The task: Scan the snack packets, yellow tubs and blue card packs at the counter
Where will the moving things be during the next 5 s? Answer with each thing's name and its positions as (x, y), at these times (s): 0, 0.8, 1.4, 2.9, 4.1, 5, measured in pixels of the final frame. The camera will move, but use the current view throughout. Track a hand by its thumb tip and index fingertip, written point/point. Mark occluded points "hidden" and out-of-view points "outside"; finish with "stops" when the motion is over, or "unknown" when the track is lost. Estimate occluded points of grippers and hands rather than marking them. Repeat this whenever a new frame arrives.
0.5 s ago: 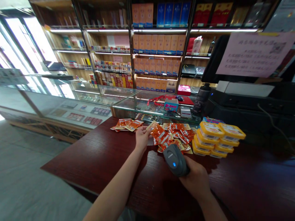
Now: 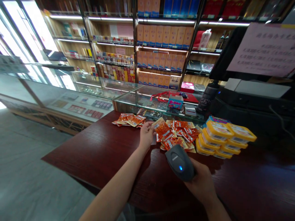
orange snack packet: (162, 128) (149, 126) (146, 122) (143, 123) stops
red and white snack packet: hidden hidden (159, 129) (155, 127) (161, 126) (131, 132)
left hand: (156, 125)/(155, 125) (143, 123)/(141, 125) (145, 116)/(147, 114) (155, 129)/(154, 129) (159, 131)/(157, 131) (131, 132)/(129, 134)
right hand: (182, 171)/(177, 161) (186, 169)/(183, 160) (185, 169)/(180, 159) (185, 167)/(181, 158) (185, 171)/(181, 159) (185, 167)/(184, 162)

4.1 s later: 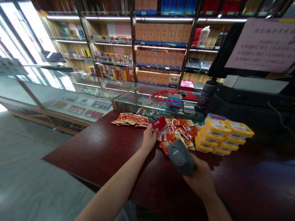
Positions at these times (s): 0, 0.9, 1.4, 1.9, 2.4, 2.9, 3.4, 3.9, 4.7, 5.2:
gray handheld barcode scanner: (181, 158) (182, 156) (185, 153) (195, 147) (197, 147) (197, 148) (185, 156) (191, 156) (192, 151) (194, 149)
red and white snack packet: (160, 125) (130, 131) (134, 134) stops
orange snack packet: hidden hidden hidden (165, 136) (169, 136) (167, 130) (150, 130) (154, 130) (120, 129) (121, 131)
left hand: (158, 129)/(156, 129) (130, 130)/(128, 133) (140, 144)/(142, 139) (160, 138)/(161, 135) (177, 155)/(173, 142) (166, 135)/(165, 133) (153, 130)/(158, 129) (156, 132)/(161, 128) (128, 130)/(123, 126) unknown
right hand: (183, 167)/(179, 156) (183, 163)/(182, 158) (184, 161)/(186, 158) (191, 154)/(195, 151) (193, 153)/(197, 151) (193, 153)/(196, 151) (180, 165)/(178, 156) (183, 165)/(186, 169) (186, 158)/(187, 153) (187, 155)/(190, 153)

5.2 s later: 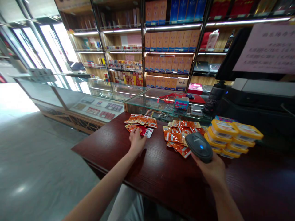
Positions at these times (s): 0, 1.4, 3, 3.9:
gray handheld barcode scanner: (199, 147) (193, 151) (198, 149) (208, 145)
orange snack packet: (171, 137) (164, 123) hidden (139, 131)
right hand: (193, 152)/(196, 151) (188, 158)/(187, 151) (191, 156)/(194, 158) (198, 149)/(202, 152)

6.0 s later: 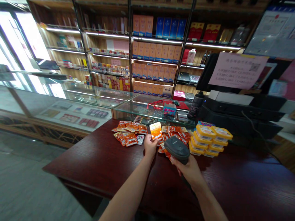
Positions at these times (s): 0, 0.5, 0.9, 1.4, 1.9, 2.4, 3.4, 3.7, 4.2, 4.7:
gray handheld barcode scanner: (177, 149) (177, 147) (176, 145) (184, 153) (186, 161) (185, 161) (187, 157) (185, 151) (168, 147) (172, 146)
orange snack packet: (156, 131) (159, 131) (161, 133) (156, 128) (119, 130) (124, 135) stops
orange snack packet: hidden hidden hidden (169, 149) (169, 149) (169, 149) (170, 146) (156, 136) (153, 136) (153, 136)
left hand: (158, 139)/(155, 136) (160, 139)/(157, 138) (161, 140)/(157, 140) (157, 137)/(154, 137) (119, 133)/(119, 134) (122, 139)/(121, 142) (172, 152)/(166, 142) (159, 141)/(156, 138) (156, 140)/(153, 136) (156, 141)/(153, 137)

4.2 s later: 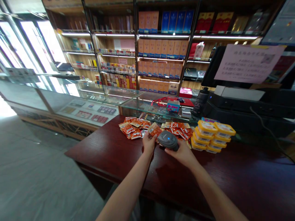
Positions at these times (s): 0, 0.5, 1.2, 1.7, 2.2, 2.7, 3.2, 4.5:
gray handheld barcode scanner: (168, 141) (172, 140) (181, 150) (182, 149) (183, 148) (183, 147) (184, 147) (172, 140)
orange snack packet: (155, 130) (155, 131) (149, 130) (139, 129) (131, 128) (131, 128) (131, 128) hidden
orange snack packet: hidden hidden (166, 143) (166, 143) (166, 143) (168, 141) (163, 137) (154, 130)
left hand: (158, 134)/(155, 131) (157, 135)/(155, 131) (146, 129)/(144, 131) unknown
right hand: (166, 150)/(166, 144) (170, 148)/(171, 143) (187, 156)/(185, 148) (186, 155)/(186, 148) (187, 155)/(186, 148) (187, 153)/(187, 146) (187, 153)/(187, 146) (169, 148)/(169, 142)

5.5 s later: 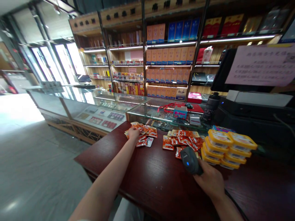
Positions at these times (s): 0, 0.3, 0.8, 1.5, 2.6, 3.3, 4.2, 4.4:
gray handheld barcode scanner: (191, 161) (190, 161) (191, 161) (191, 160) (179, 150) (189, 165) (189, 162) (190, 162)
orange snack packet: (168, 143) (168, 143) (168, 143) (163, 139) (162, 138) (160, 134) (142, 136) (143, 135)
left hand: (142, 128)/(141, 129) (141, 130)/(142, 130) (167, 141)/(162, 140) (166, 144)/(164, 140) (165, 145)/(163, 140) (157, 136)/(154, 134) (153, 144)/(150, 140) (154, 143)/(150, 139)
right hand: (196, 169)/(193, 159) (195, 169)/(193, 161) (196, 168)/(193, 159) (194, 169)/(193, 161) (175, 158)/(176, 153) (196, 171)/(193, 160) stops

